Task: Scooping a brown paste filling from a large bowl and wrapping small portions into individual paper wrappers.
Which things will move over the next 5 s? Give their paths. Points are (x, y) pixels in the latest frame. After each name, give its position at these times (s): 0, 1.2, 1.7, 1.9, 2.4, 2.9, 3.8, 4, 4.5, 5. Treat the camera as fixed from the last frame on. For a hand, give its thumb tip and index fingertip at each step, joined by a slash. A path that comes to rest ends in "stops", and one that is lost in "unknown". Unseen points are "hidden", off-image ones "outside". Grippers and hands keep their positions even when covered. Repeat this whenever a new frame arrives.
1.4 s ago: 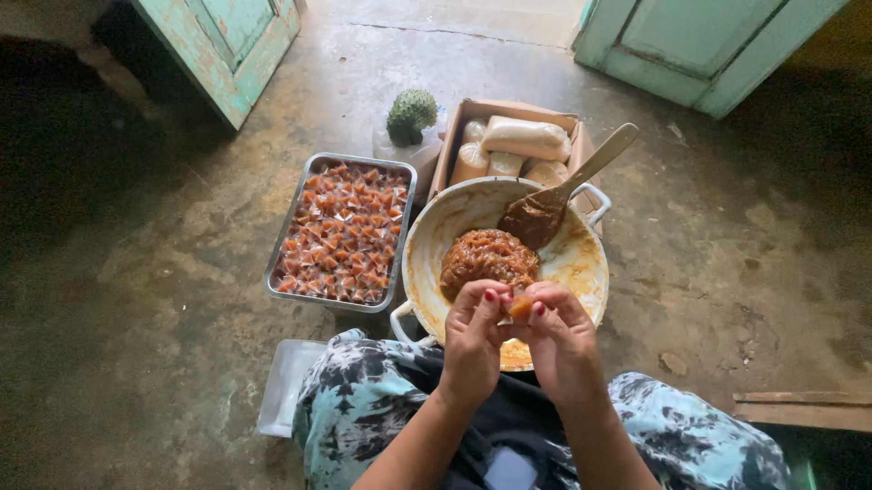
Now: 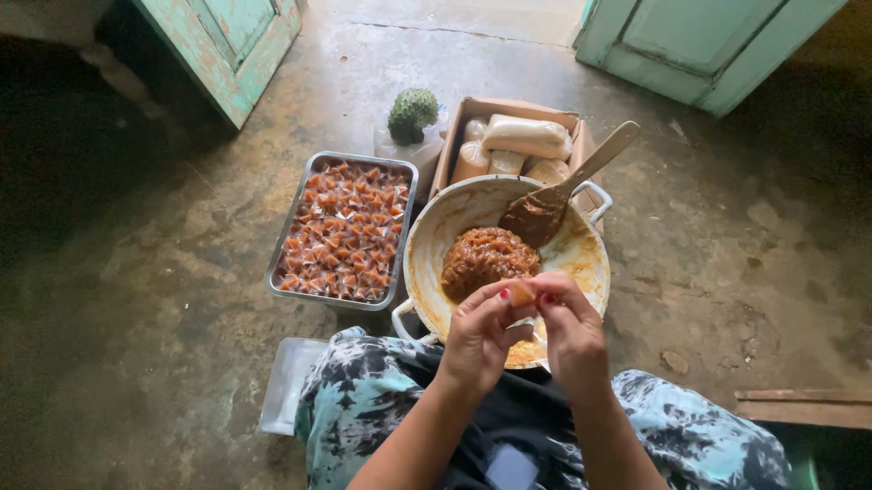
small metal spoon: hidden hidden hidden hidden (519, 342) (519, 342) (532, 331) (531, 323) (487, 294) (487, 282)
left hand: (507, 294)/(520, 284) (525, 307)/(527, 296) (527, 317)/(525, 312) (526, 319)/(524, 313) (497, 286)/(501, 276) (287, 239)/(285, 235) (505, 458)/(507, 455) (512, 464)/(517, 450) (497, 463)/(508, 453) (485, 455)/(501, 439)
right hand: (542, 294)/(529, 279) (547, 302)/(541, 300) (538, 316)/(537, 313) (537, 317)/(534, 313) (554, 307)/(545, 287) (574, 351)/(567, 336) (564, 358)/(557, 345) (554, 338)/(554, 336) (509, 313)/(496, 296) (515, 307)/(499, 286)

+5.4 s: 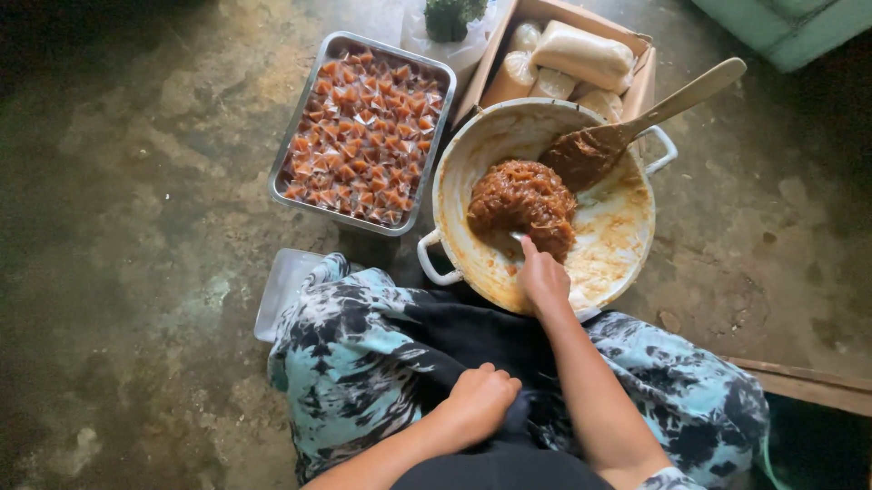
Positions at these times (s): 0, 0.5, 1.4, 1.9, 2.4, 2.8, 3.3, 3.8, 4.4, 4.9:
small metal spoon: (519, 238) (521, 239) (523, 250) (523, 253) (531, 255) (525, 260) (533, 264) (516, 261) (516, 269) (520, 258)
right hand: (536, 271)/(526, 237) (533, 269)/(528, 238) (541, 274)/(528, 250) (542, 275)/(527, 252) (555, 270)/(537, 257) (550, 274)/(530, 260) (556, 281)/(536, 265) (538, 274)/(517, 261) (537, 281)/(521, 272) (545, 273)/(526, 260)

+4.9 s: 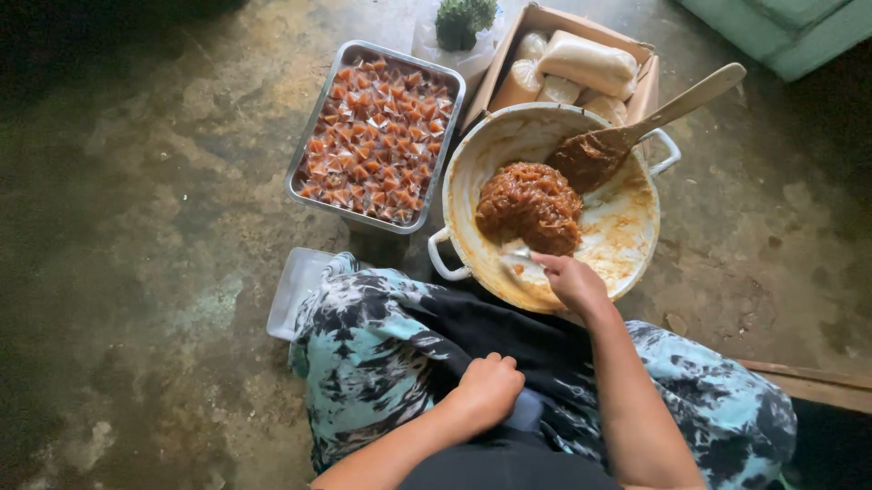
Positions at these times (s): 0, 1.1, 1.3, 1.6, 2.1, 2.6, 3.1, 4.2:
small metal spoon: (526, 255) (514, 262) (526, 252) (545, 249) (572, 267) (603, 298) (582, 304) (561, 307)
small clear wrapper for brown paste: hidden hidden hidden hidden (529, 369) (557, 334) (558, 275) (541, 282)
left hand: (499, 394)/(506, 391) (504, 395)/(511, 392) (494, 396)/(509, 387) (522, 401)/(514, 382) (531, 369)/(525, 368) (545, 323)/(543, 277) (552, 304)/(554, 268) (534, 304)/(530, 272)
right hand: (550, 270)/(531, 258) (534, 276)/(513, 269) (549, 275)/(530, 257) (564, 275)/(545, 248) (587, 292)/(577, 266) (621, 342)/(609, 307) (591, 343)/(588, 314) (566, 337)/(564, 311)

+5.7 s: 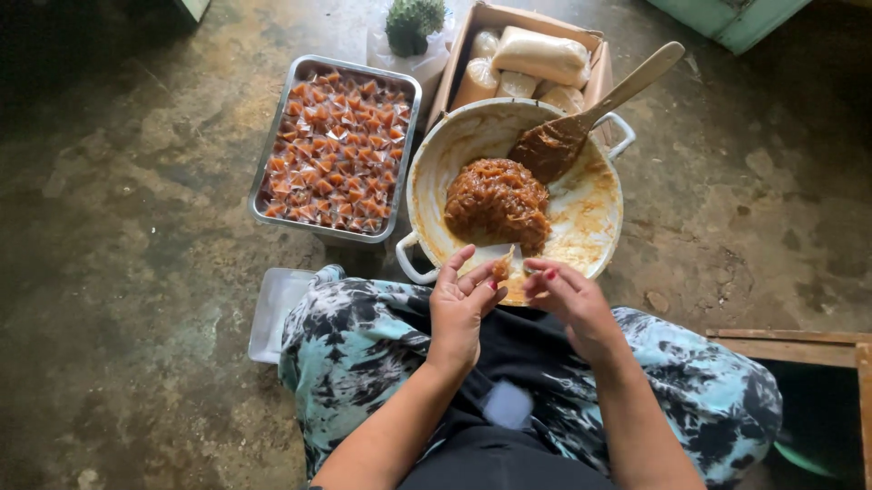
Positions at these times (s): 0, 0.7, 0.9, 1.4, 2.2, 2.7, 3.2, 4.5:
small clear wrapper for brown paste: (496, 265) (515, 295) (518, 291) (537, 290) (539, 299) (547, 301) (544, 299) (533, 288)
left hand: (493, 286)/(473, 249) (499, 289)/(503, 283) (498, 292)/(508, 279) (524, 297)/(523, 281) (530, 298)/(530, 284) (537, 301)/(543, 288) (541, 304)/(541, 290) (523, 278)/(525, 275)
right hand: (546, 271)/(530, 259) (543, 305)/(524, 282) (548, 301)/(527, 279) (554, 306)/(550, 277) (544, 305)/(543, 264) (566, 302)/(520, 262) (552, 294)/(530, 255) (545, 295)/(544, 268)

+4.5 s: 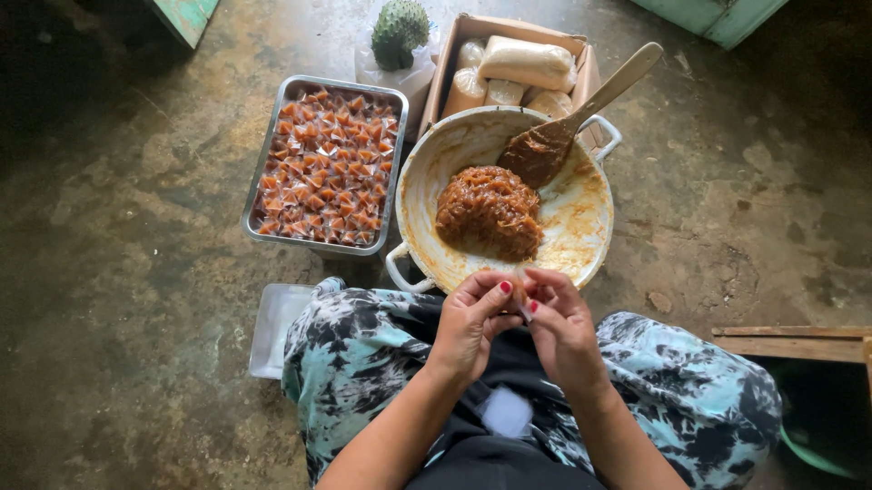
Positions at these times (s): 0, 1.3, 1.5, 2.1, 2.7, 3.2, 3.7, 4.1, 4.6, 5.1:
left hand: (510, 283)/(512, 280) (512, 279)/(514, 268) (515, 282)/(516, 270) (510, 280)/(515, 273) (505, 279)/(509, 267) (516, 287)/(516, 277) (516, 284)/(520, 277) (506, 280)/(506, 267) (504, 283)/(504, 264) (504, 281)/(507, 281)
right hand: (533, 299)/(531, 272) (531, 289)/(527, 277) (533, 287)/(527, 277) (529, 284)/(526, 278) (539, 279)/(530, 277) (532, 289)/(529, 287) (538, 286)/(532, 282) (522, 285)/(524, 271) (534, 282)/(535, 261) (532, 282)/(525, 278)

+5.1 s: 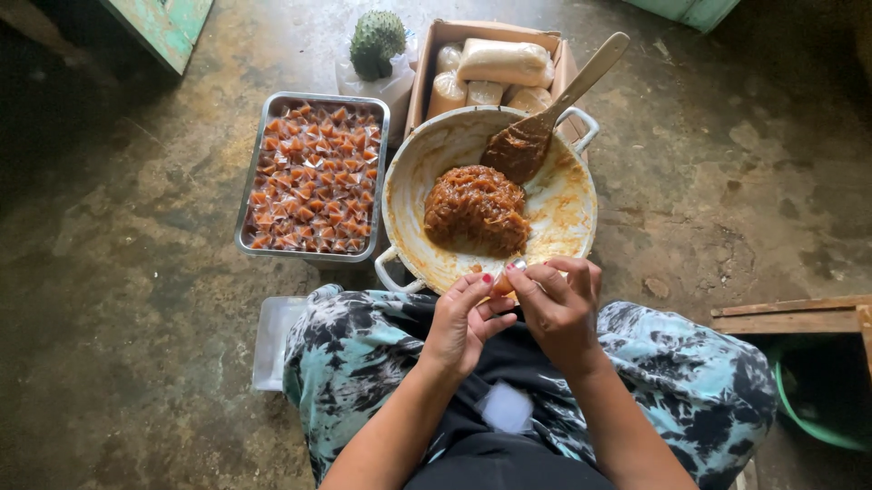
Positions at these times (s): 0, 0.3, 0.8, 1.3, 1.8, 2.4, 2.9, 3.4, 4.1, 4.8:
small metal spoon: (522, 268) (522, 268) (522, 268) (522, 268) (522, 268) (522, 268) (534, 277) (520, 262) (483, 232) (488, 234)
left hand: (489, 278)/(494, 278) (496, 281)/(498, 283) (504, 297)/(503, 293) (476, 278)/(486, 277) (503, 293)/(502, 284) (481, 269)/(484, 260) (370, 190)/(372, 171) (518, 408)/(519, 388) (504, 409)/(514, 399) (505, 413)/(507, 406)
right hand: (514, 277)/(507, 273) (532, 278)/(518, 264) (516, 295)/(514, 295) (525, 286)/(514, 283) (518, 291)/(514, 289) (544, 297)/(537, 270) (544, 296)/(549, 279) (545, 281)/(541, 270) (502, 266)/(491, 239) (499, 264)/(494, 241)

